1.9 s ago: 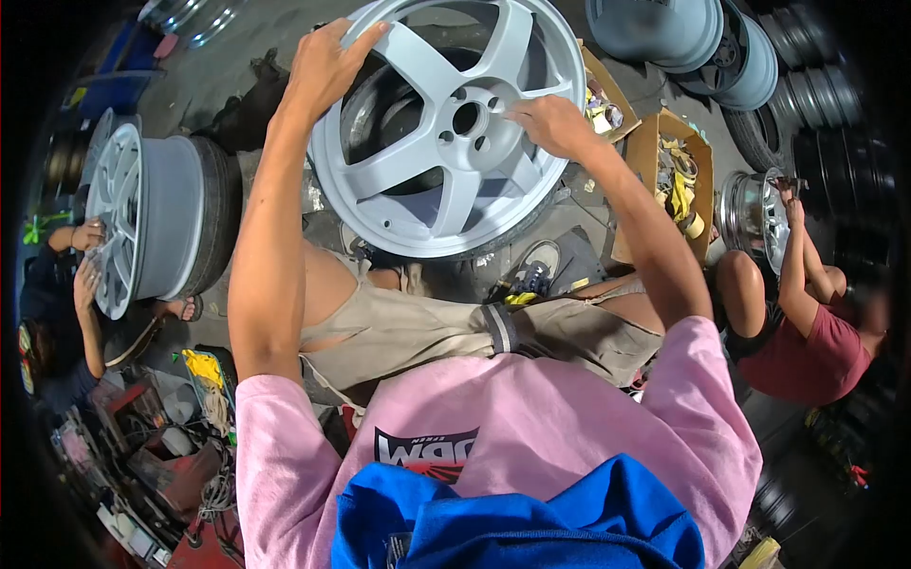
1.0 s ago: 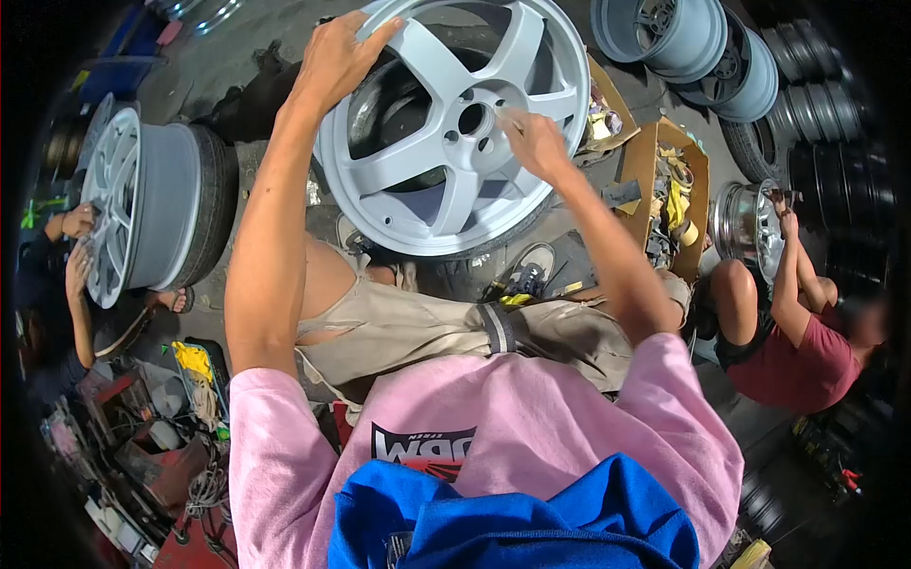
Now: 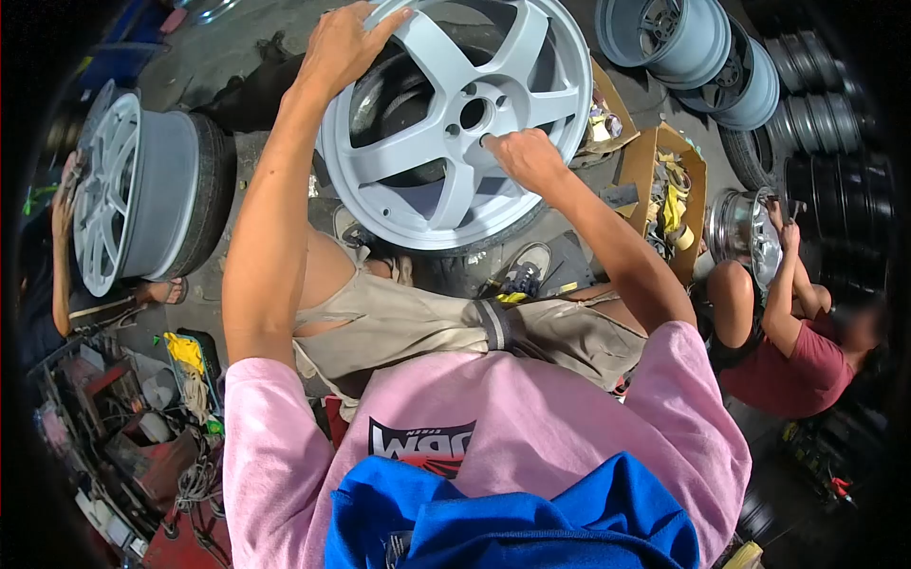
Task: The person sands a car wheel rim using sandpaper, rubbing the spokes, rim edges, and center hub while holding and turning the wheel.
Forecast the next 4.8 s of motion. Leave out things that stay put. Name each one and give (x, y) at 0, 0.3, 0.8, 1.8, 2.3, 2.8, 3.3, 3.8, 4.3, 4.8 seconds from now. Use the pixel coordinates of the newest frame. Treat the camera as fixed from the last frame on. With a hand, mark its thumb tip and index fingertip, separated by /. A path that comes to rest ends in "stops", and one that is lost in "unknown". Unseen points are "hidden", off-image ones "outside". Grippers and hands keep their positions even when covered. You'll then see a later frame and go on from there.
small folded piece of sandpaper: (487, 141) (488, 141) (519, 145) (510, 169) (504, 242) (486, 228) (483, 227) (486, 230) (495, 229) (618, 178)
left hand: (405, 14)/(378, 19) (402, 16)/(376, 16) (400, 18)/(376, 20) (417, 15)/(386, 22) (408, 3)/outside (467, 213)/(464, 181) (444, 240)/(434, 201) (454, 220)/(421, 203) (461, 279)/(437, 256) (431, 282)/(424, 265)
right hand: (501, 151)/(492, 144) (503, 154)/(493, 144) (521, 144)/(506, 146) (523, 163)/(512, 172) (497, 247)/(501, 242) (476, 237)/(483, 225) (475, 237)/(483, 229) (476, 235)/(488, 232) (492, 243)/(496, 231) (613, 199)/(616, 189)

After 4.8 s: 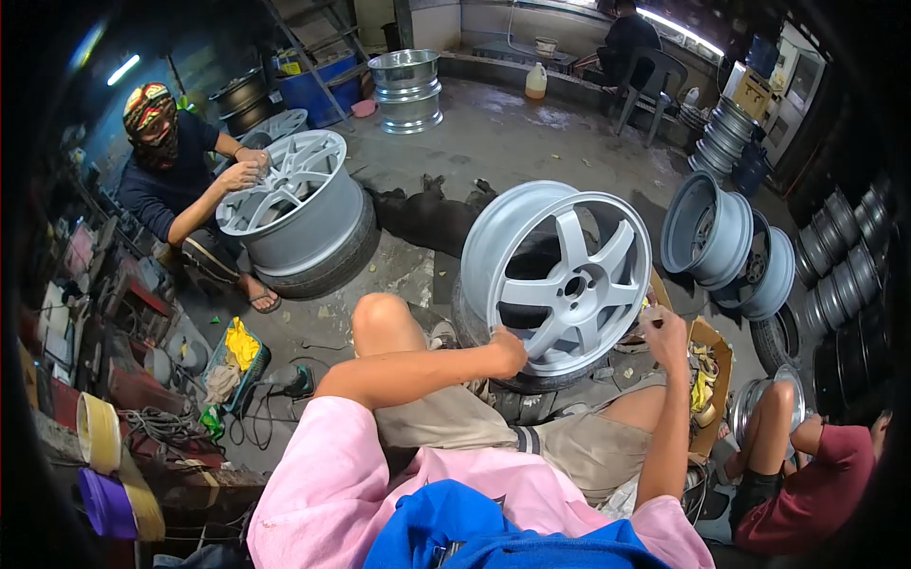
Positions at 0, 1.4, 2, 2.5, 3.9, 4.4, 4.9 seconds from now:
light grey six-spoke wheel rim: (557, 279) (551, 276) (551, 276) (551, 276) (557, 267) (553, 263) (549, 260)
small folded piece of sandpaper: (648, 309) (663, 337) (659, 329) (660, 313) (558, 336) (573, 282) (562, 293)
left hand: (508, 374)/(506, 363) (405, 296)/(403, 312) (371, 261)/(369, 278) (560, 200)/(539, 202) (537, 211)/(522, 210) (492, 209)/(480, 213) (493, 212)/(484, 213)
right hand: (644, 321)/(646, 319) (660, 337)/(657, 336) (659, 332)/(658, 333) (657, 309)/(660, 311) (554, 340)/(555, 338) (579, 294)/(573, 279) (562, 295)/(560, 293)

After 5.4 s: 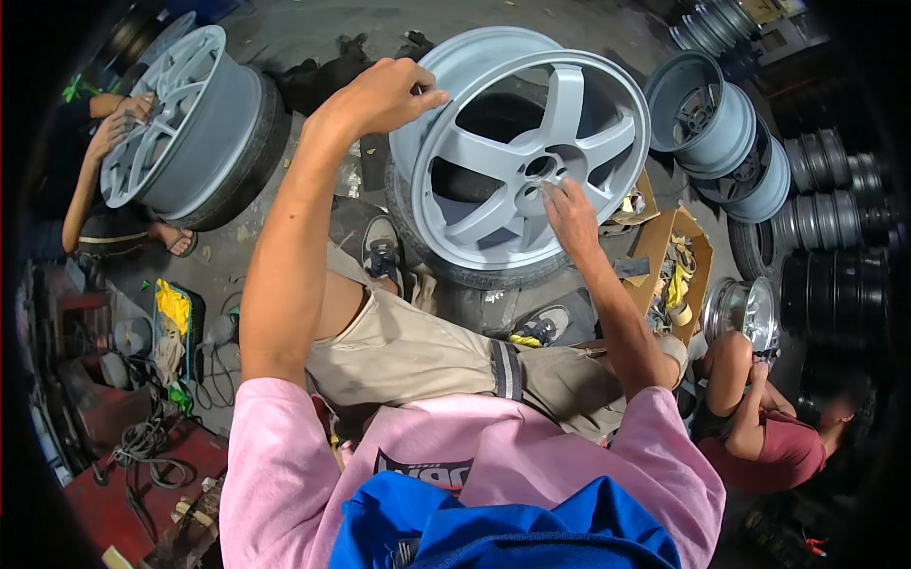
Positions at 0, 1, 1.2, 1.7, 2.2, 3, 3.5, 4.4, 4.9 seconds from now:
small folded piece of sandpaper: (548, 186) (538, 186) (535, 166) (565, 214) (554, 180) (555, 160) (559, 228) (541, 222) (544, 148)
left hand: (443, 97)/(423, 97) (435, 94)/(415, 98) (452, 96)/(430, 101) (440, 91)/(418, 96) (440, 90)/(421, 94) (454, 91)/(434, 91) (495, 99)/(472, 97) (518, 205)/(507, 181) (411, 71)/(393, 79)
right hand: (547, 204)/(545, 185) (528, 190)/(532, 181) (539, 161)/(533, 164) (577, 200)/(567, 200) (549, 180)/(557, 182) (551, 164)/(564, 165) (561, 226)/(562, 231) (532, 239)/(544, 213) (540, 169)/(544, 143)

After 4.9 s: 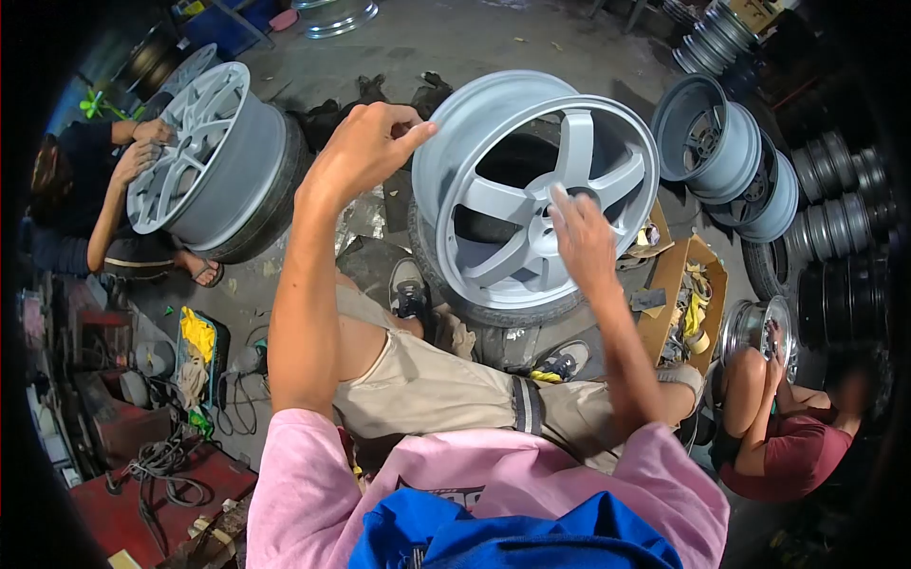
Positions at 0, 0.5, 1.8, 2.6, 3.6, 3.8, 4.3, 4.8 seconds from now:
light grey six-spoke wheel rim: (537, 191) (518, 189) (510, 182) (514, 182) (543, 190) stops
small folded piece of sandpaper: (558, 193) (544, 178) (529, 186) (534, 187) (494, 183) (495, 182) (494, 182) (488, 164)
left hand: (434, 126)/(416, 132) (423, 138)/(411, 140) (425, 140)/(413, 140) (427, 149)/(415, 150) (455, 138)/(437, 138) (447, 138)/(430, 139) (443, 141)/(426, 140) (451, 148)/(433, 148)
right hand: (555, 213)/(558, 189) (548, 187)/(547, 177) (539, 182)/(549, 180) (542, 190)/(548, 190) (499, 196)/(497, 183) (501, 196)/(497, 185) (500, 194)/(494, 182) (491, 168)/(491, 166)

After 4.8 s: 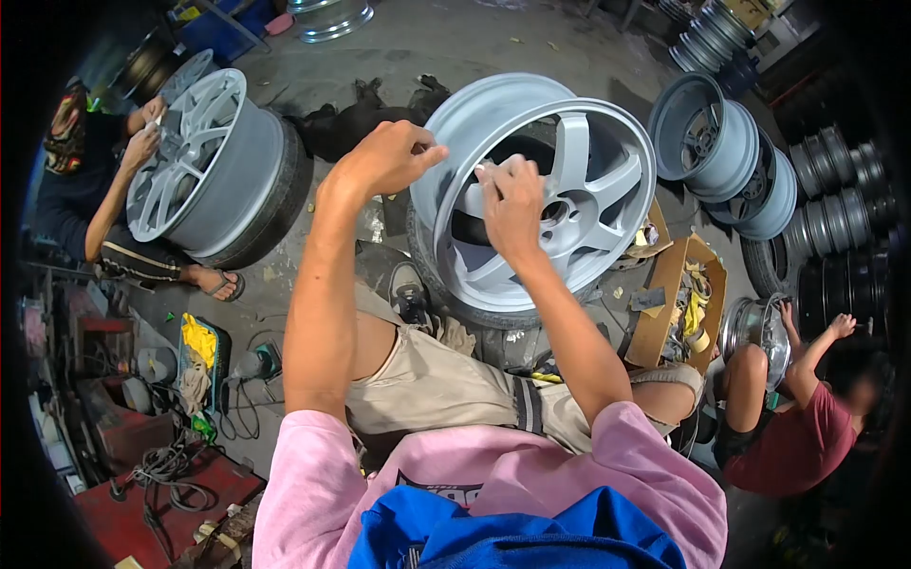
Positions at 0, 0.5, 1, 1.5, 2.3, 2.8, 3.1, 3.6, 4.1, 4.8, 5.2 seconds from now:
small folded piece of sandpaper: (484, 169) (480, 183) (496, 194) (540, 205) (557, 128) (549, 178) (556, 162) (565, 155) (561, 132) (610, 225) (607, 223)
left hand: (447, 154)/(430, 154) (452, 151)/(433, 148) (465, 140)/(439, 146) (511, 191)/(496, 187) (506, 236)/(518, 199) (507, 212)/(508, 201) (515, 216)/(508, 198) (510, 238)/(523, 201) (511, 244)/(507, 209) (511, 275)/(488, 264) (456, 263)/(432, 281)
right hand: (487, 173)/(488, 171) (482, 200)/(476, 183) (501, 213)/(496, 196) (554, 222)/(548, 200) (575, 157)/(565, 143) (563, 203)/(566, 202) (573, 186)/(564, 173) (587, 178)/(562, 155) (581, 162)/(560, 140) (614, 230)/(606, 222) (613, 224)/(611, 220)

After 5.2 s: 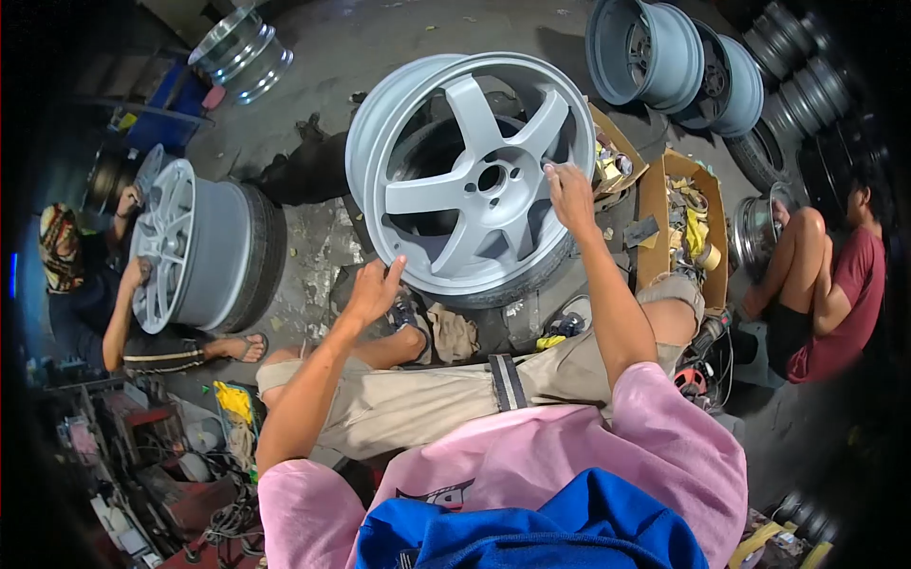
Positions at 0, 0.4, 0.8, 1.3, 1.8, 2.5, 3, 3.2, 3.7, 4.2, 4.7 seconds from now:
light grey six-spoke wheel rim: (473, 174) (476, 178) (484, 185) (464, 184) (451, 185) (444, 187) (439, 186) (443, 185) (441, 186) (447, 183) (453, 183)
small folded piece of sandpaper: (548, 168) (553, 181) (540, 234) (493, 184) (458, 191) (455, 178) (464, 176) (460, 156) (467, 157) (469, 189) (415, 185)
left hand: (405, 260)/(395, 284) (396, 220)/(375, 240) (444, 116)/(413, 118) (389, 182)/(366, 161) (371, 212)/(355, 207) (373, 211)/(357, 205) (369, 217)/(355, 213) (367, 225)/(353, 221) (367, 224)/(352, 221) (367, 213)/(354, 209) (370, 214)/(356, 211)
right hand: (553, 167)/(552, 164) (553, 181)/(551, 186) (541, 227)/(536, 246) (503, 202)/(500, 181) (462, 202)/(456, 197) (456, 178)/(466, 192) (460, 175)/(465, 178) (456, 159)/(470, 163) (469, 163)/(474, 163) (470, 196)/(464, 181) (419, 194)/(412, 186)

